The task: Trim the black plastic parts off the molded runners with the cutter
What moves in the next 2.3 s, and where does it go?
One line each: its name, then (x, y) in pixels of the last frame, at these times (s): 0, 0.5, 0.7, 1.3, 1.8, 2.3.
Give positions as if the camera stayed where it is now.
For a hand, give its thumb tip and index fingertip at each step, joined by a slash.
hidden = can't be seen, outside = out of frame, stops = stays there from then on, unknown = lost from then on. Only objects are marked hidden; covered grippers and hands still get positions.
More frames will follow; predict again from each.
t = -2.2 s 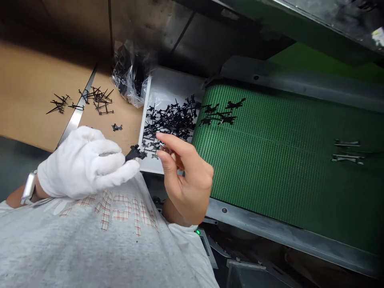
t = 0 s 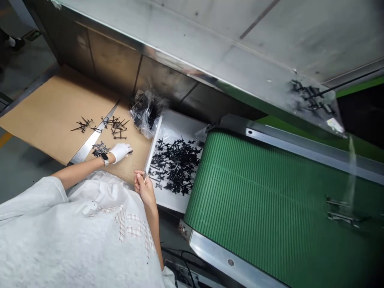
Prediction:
stack of black plastic parts: (129, 152) (130, 151) (132, 149) (123, 141) (128, 152) (129, 154)
small black plastic part: hidden hidden (130, 160) (143, 149) (135, 148) hidden
thin metal cutter: (145, 178) (145, 178) (141, 172) (155, 165) (151, 166) (149, 171)
left hand: (136, 152)/(135, 147) (140, 150)/(138, 148) (141, 153)/(141, 152) (135, 146)/(130, 145) (137, 155)/(136, 151) (140, 159)/(126, 155)
right hand: (136, 173)/(135, 173) (137, 170)/(136, 171) (132, 164)/(137, 162) (143, 150)/(145, 154) (135, 151)/(135, 154) (134, 159)/(131, 151)

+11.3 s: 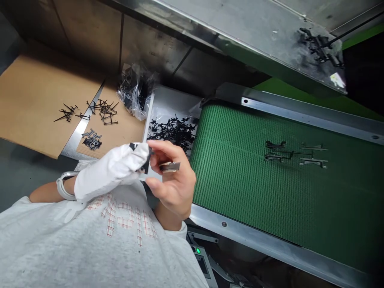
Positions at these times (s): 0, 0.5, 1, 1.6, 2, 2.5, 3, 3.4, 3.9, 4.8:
stack of black plastic parts: (144, 158) (144, 163) (141, 166) (141, 168) (140, 167) (140, 169) (139, 169) (140, 169) (139, 168) (140, 171)
thin metal cutter: (169, 167) (154, 170) (151, 171) (153, 173) (152, 171) (152, 176) (151, 173) (152, 176) (151, 175) (153, 178)
left hand: (161, 154)/(142, 167) (139, 168)/(143, 167) (151, 156)/(141, 171) (152, 160)/(136, 172) (152, 159)/(134, 173) (153, 159)/(133, 174) (150, 159)/(131, 174) (152, 160)/(130, 176) (153, 157)/(133, 173) (154, 160)/(134, 176)
right hand: (145, 186)/(145, 143) (143, 179)/(143, 142) (141, 179)/(135, 153) (141, 183)/(135, 154) (142, 180)/(134, 156) (137, 184)/(137, 154) (140, 182)/(135, 157) (140, 188)/(137, 156) (141, 184)/(137, 156) (141, 189)/(139, 159)

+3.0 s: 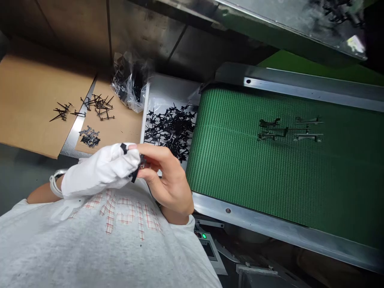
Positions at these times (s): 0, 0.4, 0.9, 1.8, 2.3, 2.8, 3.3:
thin metal cutter: (145, 166) (146, 169) (145, 167) (147, 170) (150, 171) (151, 171) (162, 156)
left hand: (144, 151)/(128, 169) (145, 152)/(126, 171) (146, 149)/(129, 168) (148, 152)/(131, 170) (153, 155)/(130, 172) (153, 155)/(129, 171) (149, 145)/(129, 165)
right hand: (134, 176)/(127, 150) (134, 182)/(128, 149) (135, 178)/(129, 149) (136, 183)/(130, 152) (139, 183)/(132, 153) (138, 184)/(132, 154) (142, 167)/(127, 147)

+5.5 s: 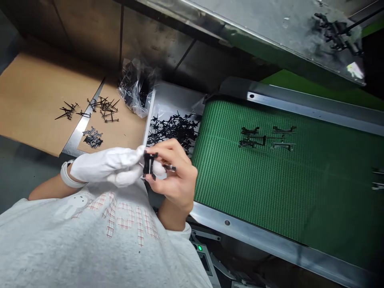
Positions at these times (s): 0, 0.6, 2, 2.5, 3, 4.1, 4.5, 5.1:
stack of black plastic parts: (149, 165) (149, 160) hidden (139, 175) (138, 175) (140, 176) (140, 174) (141, 171)
thin metal cutter: (168, 167) (168, 167) (155, 178) (154, 178) (156, 182) (158, 177) stops
right hand: (139, 168)/(140, 152) (163, 193)/(151, 140) (155, 181)/(146, 164) (150, 182)/(145, 173) (155, 184)/(153, 173) (153, 183)/(150, 165) (153, 177)/(148, 162) (153, 180)/(148, 160)

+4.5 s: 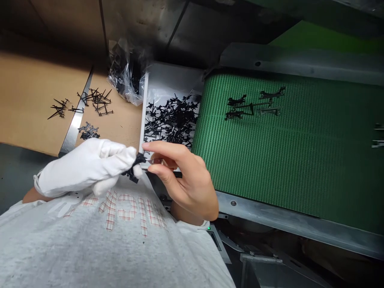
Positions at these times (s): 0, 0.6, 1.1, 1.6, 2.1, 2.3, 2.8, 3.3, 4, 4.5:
stack of black plastic parts: (133, 165) (133, 162) (132, 164) (130, 169) (130, 174) (127, 156) (127, 155) (127, 155) (127, 149) (127, 152)
thin metal cutter: (150, 164) (149, 164) (147, 165) (150, 167) (157, 153) (154, 168) (142, 170) (153, 162) (161, 161) (160, 163)
right hand: (146, 167)/(137, 151) (146, 169)/(135, 148) (145, 170)/(134, 154) (147, 167)/(140, 154) (151, 161)/(142, 149) (143, 175)/(138, 159) (135, 175)/(128, 169) (146, 167)/(142, 152) (126, 157)/(129, 156) (126, 161)/(135, 154)

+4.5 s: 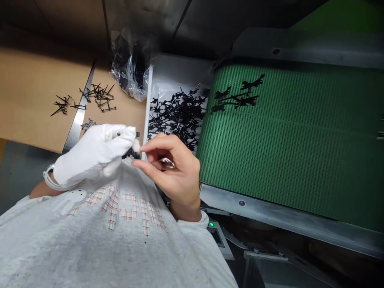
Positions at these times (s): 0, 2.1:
thin metal cutter: (166, 163) (187, 127)
right hand: (131, 160)/(139, 153) (175, 111)/(182, 107)

